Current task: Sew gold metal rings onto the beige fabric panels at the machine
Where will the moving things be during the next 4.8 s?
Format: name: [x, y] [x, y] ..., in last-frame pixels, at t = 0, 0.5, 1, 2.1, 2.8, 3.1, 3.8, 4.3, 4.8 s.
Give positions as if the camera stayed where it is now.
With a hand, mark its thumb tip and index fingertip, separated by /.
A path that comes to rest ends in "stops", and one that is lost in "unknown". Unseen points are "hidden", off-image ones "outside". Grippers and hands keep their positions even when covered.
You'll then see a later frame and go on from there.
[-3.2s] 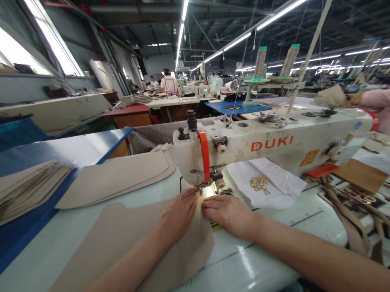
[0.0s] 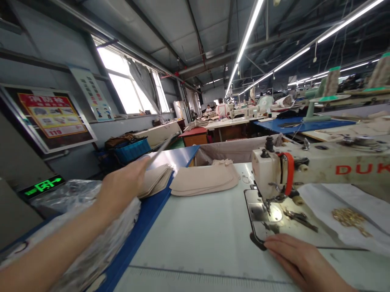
beige fabric panel: [158, 150] [205, 246] [207, 262] [208, 236] stops
small beige fabric strip: hidden hidden hidden hidden [245, 251] [291, 244] [271, 228] [261, 221] [263, 228]
gold metal ring: hidden hidden hidden hidden hidden hidden hidden [349, 219] [282, 227]
left hand: [144, 171]/[148, 161] outside/[272, 272] [242, 267]/[234, 233] unknown
right hand: [275, 255]/[265, 252] [271, 260]/[260, 253] [269, 266]/[256, 243] [274, 270]/[261, 255] [272, 271]/[257, 247] [296, 253]/[294, 258] [366, 229]/[364, 236] [361, 227]/[345, 222] [288, 230]/[287, 229]

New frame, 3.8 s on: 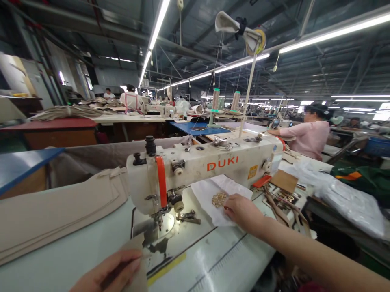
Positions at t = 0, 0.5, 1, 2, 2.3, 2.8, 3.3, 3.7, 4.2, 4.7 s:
small beige fabric strip: [150, 267] [141, 260] [137, 275] [141, 276] [139, 276] [142, 281] [139, 289] [127, 282] [128, 285] [136, 276]
gold metal ring: hidden [220, 208] [155, 265] [148, 271] [144, 272] [147, 277] [143, 285] [136, 278] [133, 275] [141, 272]
right hand: [228, 211]/[227, 217] [225, 212]/[218, 212] [158, 269]/[163, 261] [144, 275]/[151, 268] [143, 278]/[147, 266] [143, 288]/[151, 275] outside/[149, 284] [130, 283]/[143, 273] [128, 285]/[137, 274] [147, 271]/[144, 277]

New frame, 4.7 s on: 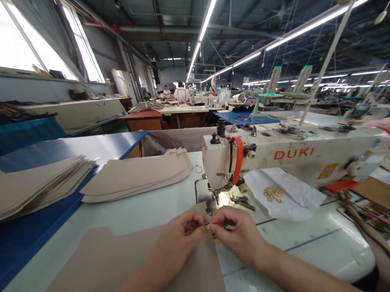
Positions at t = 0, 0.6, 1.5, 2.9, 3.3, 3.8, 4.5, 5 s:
beige fabric panel: [137, 260] [137, 260] [137, 260] [136, 281] [137, 276] [140, 270] [141, 265] [141, 266]
small beige fabric strip: [207, 228] [208, 227] [207, 225] [212, 216] [213, 216] [212, 220] [212, 215] [213, 216]
gold metal ring: [210, 226] [211, 225] [210, 225] [216, 219] [218, 216] [216, 220] [216, 216] [216, 217]
left hand: [206, 229]/[203, 231] [208, 227]/[202, 222] [205, 229]/[203, 225] [210, 223]/[214, 231] [208, 223]/[213, 228] [209, 223]/[212, 230] [213, 220]/[216, 226] [214, 221]/[216, 226]
right hand: [214, 228]/[213, 231] [212, 229]/[215, 231] [214, 228]/[213, 236] [213, 222]/[217, 227] [228, 227]/[225, 233] [220, 254]/[223, 251] [219, 255]/[220, 258] [218, 249]/[218, 247]

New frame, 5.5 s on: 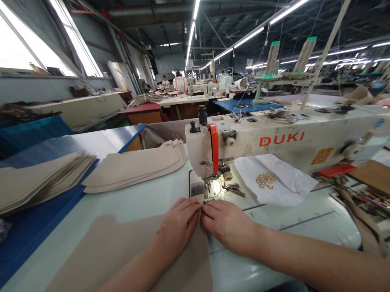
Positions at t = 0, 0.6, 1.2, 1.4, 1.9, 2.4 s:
beige fabric panel: [135, 251] [153, 219] [157, 214] [156, 216] [152, 225] [154, 221]
small beige fabric strip: [200, 204] [208, 189] [208, 185] [208, 186] stops
left hand: [198, 210]/[205, 211] [208, 192]/[212, 193] [207, 189]/[212, 190] [207, 190]/[211, 190] [203, 197]/[209, 191] [202, 197]/[210, 192]
right hand: [204, 227]/[203, 223] [213, 206]/[212, 204] [213, 202]/[211, 202] [212, 203]/[211, 202] [211, 213]/[212, 212] [212, 211]/[213, 210]

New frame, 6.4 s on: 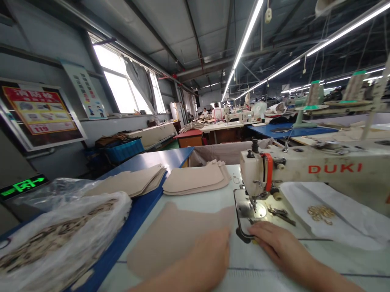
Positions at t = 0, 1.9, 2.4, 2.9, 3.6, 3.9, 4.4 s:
beige fabric panel: [180, 239] [198, 234] stops
small beige fabric strip: hidden hidden hidden [216, 204] [243, 202] [244, 206] [246, 220]
left hand: [223, 240]/[230, 240] [82, 220]/[83, 222] unknown
right hand: [259, 237]/[246, 233] [259, 256]/[247, 245] [254, 254]/[245, 243] [248, 252]/[246, 238] [315, 214]/[314, 220] [320, 211]/[310, 213] [270, 224]/[268, 220]

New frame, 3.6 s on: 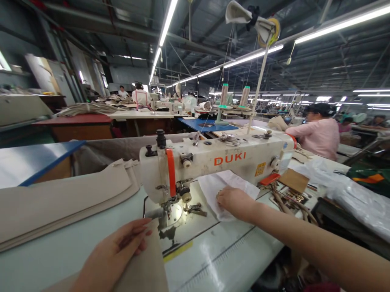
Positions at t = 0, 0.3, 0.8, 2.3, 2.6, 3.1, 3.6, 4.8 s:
small beige fabric strip: [151, 222] [152, 227] [146, 254] [149, 246] [151, 249] [148, 254] [150, 252] [144, 255]
gold metal ring: hidden hidden [172, 247] [154, 243] [155, 246] [152, 253] [155, 250] [148, 253]
left hand: [145, 230]/[150, 222] [145, 231]/[151, 227] [143, 258]/[150, 259] [150, 251]/[150, 255] [149, 251]/[154, 251] [150, 255]/[148, 257] [149, 256]/[148, 255] [145, 261]/[142, 262]
right hand: [222, 204]/[221, 209] [225, 201]/[219, 204] [173, 251]/[173, 245] [157, 247]/[154, 247] [156, 252]/[156, 245] [154, 258]/[154, 247] [157, 249]/[156, 244] [142, 268]/[150, 252]

